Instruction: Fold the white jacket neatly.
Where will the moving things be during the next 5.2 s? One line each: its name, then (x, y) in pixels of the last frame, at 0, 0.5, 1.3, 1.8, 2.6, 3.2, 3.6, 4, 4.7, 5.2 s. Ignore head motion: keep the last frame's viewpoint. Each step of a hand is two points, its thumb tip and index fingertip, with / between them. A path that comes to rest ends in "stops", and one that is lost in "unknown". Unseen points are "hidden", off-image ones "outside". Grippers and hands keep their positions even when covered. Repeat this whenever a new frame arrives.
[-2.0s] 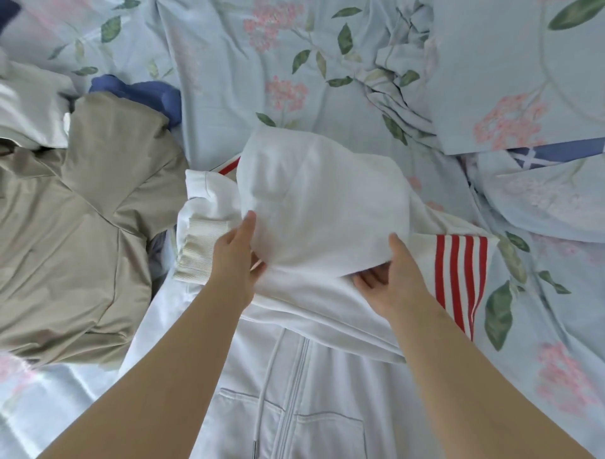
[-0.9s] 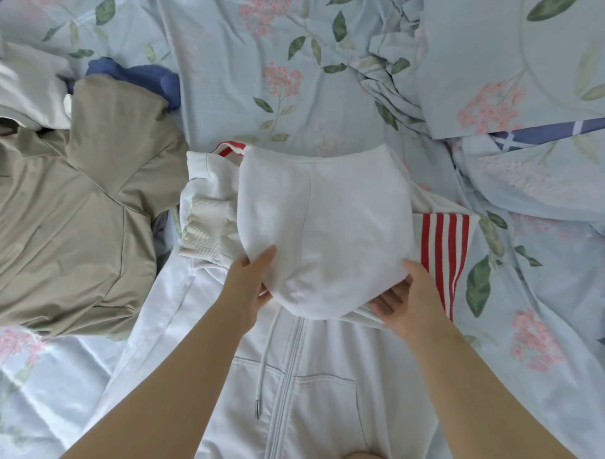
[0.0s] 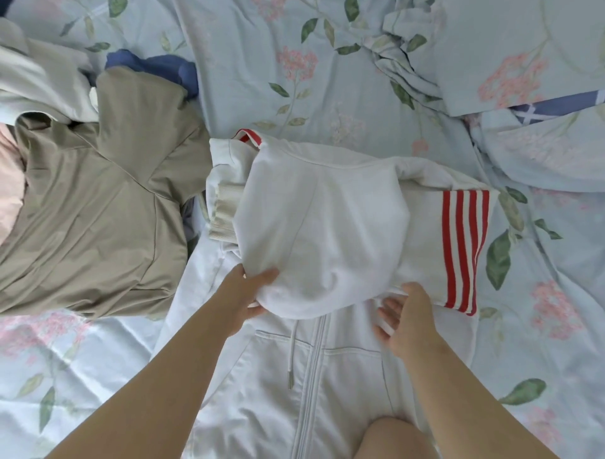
white hooded jacket with red stripes: (326, 303) (326, 312) (318, 326) (321, 325) (311, 320) (319, 319) (320, 308) (322, 300) (324, 283) (313, 309)
left hand: (277, 270)/(270, 263) (283, 296)/(266, 290) outside/(270, 412) outside/(264, 458) (265, 380)/(271, 337) (217, 455)/(255, 416) (218, 332)/(218, 318) (240, 352)/(249, 359) (249, 330)/(238, 337) (217, 277)/(200, 294)
right hand: (389, 284)/(382, 287) (342, 313)/(366, 315) (311, 451)/(324, 405) outside (330, 414)/(342, 372) outside/(333, 422) (392, 427)/(400, 385) (343, 394)/(350, 363) (356, 356)/(365, 360) (436, 343)/(449, 351)

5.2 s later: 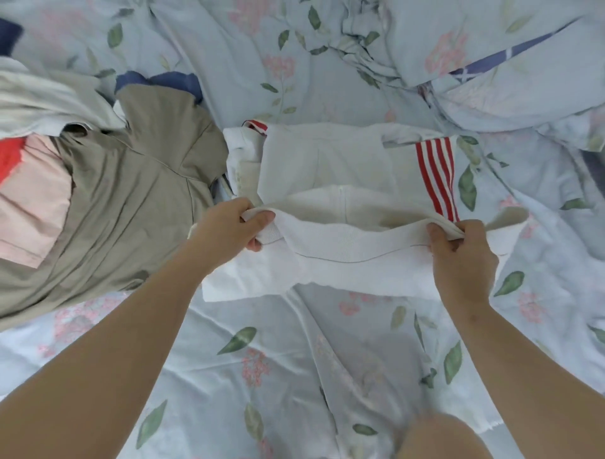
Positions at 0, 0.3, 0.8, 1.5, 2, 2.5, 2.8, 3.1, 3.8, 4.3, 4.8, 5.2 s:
white hooded jacket with red stripes: (345, 218) (358, 170) (337, 195) (351, 231) (354, 235) (349, 237) (348, 238) (365, 226) (352, 230) (352, 229) (351, 225) (356, 229)
left hand: (270, 209)/(257, 227) (281, 106)/(264, 81) (303, 272)/(306, 211) (323, 285)/(331, 258) (334, 228)/(330, 227) (331, 217)/(328, 210) (328, 198)/(317, 173) (323, 168)/(320, 171) (257, 241)/(225, 228) (233, 288)/(232, 295) (240, 237)/(224, 227) (260, 190)/(259, 182)
right hand: (435, 220)/(445, 228) (431, 110)/(456, 82) (377, 259)/(370, 205) (435, 266)/(418, 239) (494, 238)/(489, 253) (459, 216)/(467, 218) (447, 187)/(451, 191) (507, 163)/(497, 173) (374, 206)/(372, 199) (328, 251)/(335, 240) (339, 220)/(346, 203) (344, 189)/(348, 186)

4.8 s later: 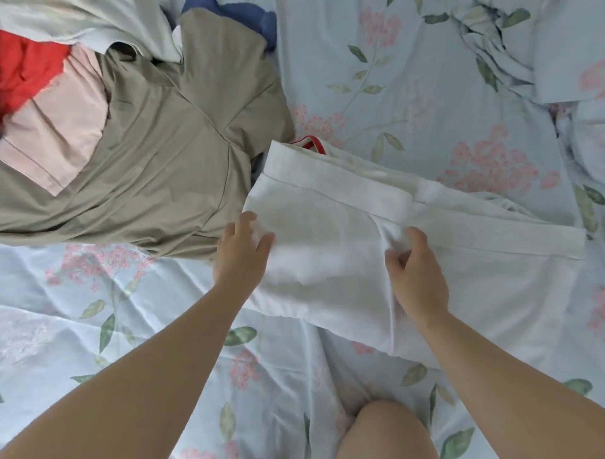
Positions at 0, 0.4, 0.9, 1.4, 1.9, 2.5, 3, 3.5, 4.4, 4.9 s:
white hooded jacket with red stripes: (402, 260) (392, 270) (365, 262) (348, 259) (345, 266) (359, 257) (458, 79) (369, 280) (354, 264) (351, 268)
left hand: (268, 230)/(254, 212) (307, 179)/(310, 168) (399, 253)/(410, 206) (414, 239)/(440, 185) (406, 230)/(419, 181) (426, 211)/(432, 188) outside (322, 305)/(297, 318) (380, 261)/(370, 223) (359, 248)/(328, 207)
right hand: (389, 248)/(404, 227) (407, 209)/(415, 209) (418, 261)/(432, 235) (398, 301)/(391, 319) (379, 299)/(379, 313) (438, 286)/(447, 275) outside (445, 367)/(441, 370) (403, 272)/(421, 240) (417, 261)/(466, 251)

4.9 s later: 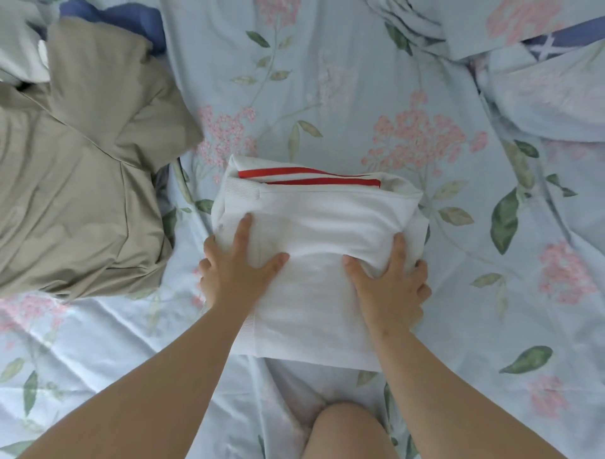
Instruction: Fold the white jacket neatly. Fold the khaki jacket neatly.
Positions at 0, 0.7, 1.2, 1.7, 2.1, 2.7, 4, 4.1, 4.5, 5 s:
white hooded jacket with red stripes: (317, 265) (536, 230) (568, 204) stops
khaki zip jacket: (85, 170) (85, 170) (85, 170) (85, 170) (99, 188) outside (19, 417) (38, 393) outside outside
left hand: (285, 250)/(246, 212) (528, 217)/(493, 151) (313, 223)/(312, 177) (131, 310)/(120, 275) (123, 291)/(117, 268) outside unknown
right hand: (348, 253)/(400, 233) outside (385, 234)/(400, 196) (203, 295)/(208, 260) (205, 294)/(206, 270) (5, 320)/outside unknown

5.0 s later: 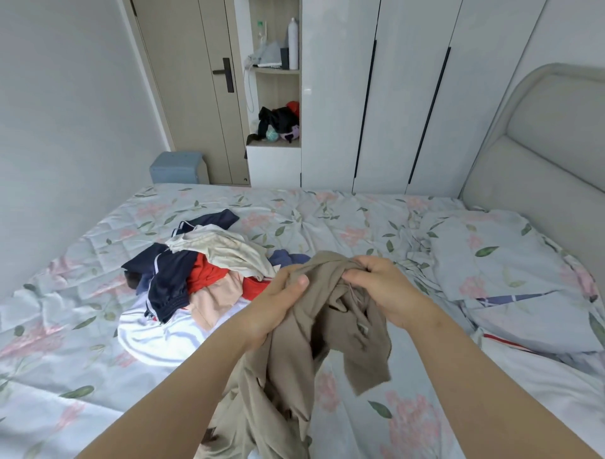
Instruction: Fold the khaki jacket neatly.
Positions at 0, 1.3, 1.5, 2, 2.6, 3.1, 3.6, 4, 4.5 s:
khaki zip jacket: (298, 345) (313, 269) (333, 227) (330, 249) (324, 284) (327, 295) (332, 283) (349, 258) (337, 258)
left hand: (307, 277)/(314, 269) (279, 154)/(285, 157) (284, 81)/(286, 104) (283, 135)/(291, 117) (281, 184)/(284, 194) (277, 185)/(285, 197) (266, 186)/(246, 189) (228, 127)/(225, 142) (212, 95)/(211, 101)
right hand: (340, 275)/(334, 273) (340, 210)/(329, 196) (393, 115)/(394, 101) (416, 120)/(418, 85) (417, 207)/(375, 207) (379, 270)/(366, 249) (423, 181)/(434, 187) (447, 128)/(473, 142) (435, 126)/(480, 142)

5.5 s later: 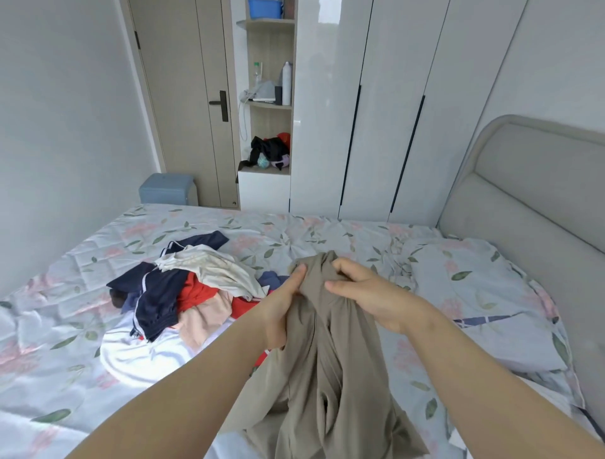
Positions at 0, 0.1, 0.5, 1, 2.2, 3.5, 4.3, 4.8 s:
khaki zip jacket: (326, 364) (322, 364) (304, 344) (308, 336) (326, 295) (311, 317) (313, 297) (365, 327)
left hand: (309, 267)/(327, 294) (305, 270)/(320, 287) (287, 244)/(305, 250) (287, 232)/(302, 233) (249, 200)/(261, 204) (259, 228)/(254, 226) (212, 174)/(212, 188) (327, 273)/(320, 267)
right hand: (323, 282)/(327, 286) (320, 284)/(326, 288) (310, 279)/(293, 294) (311, 275)/(301, 290) (409, 191)/(398, 199) (370, 253)/(376, 242) (423, 197)/(422, 208) (414, 188)/(404, 193)

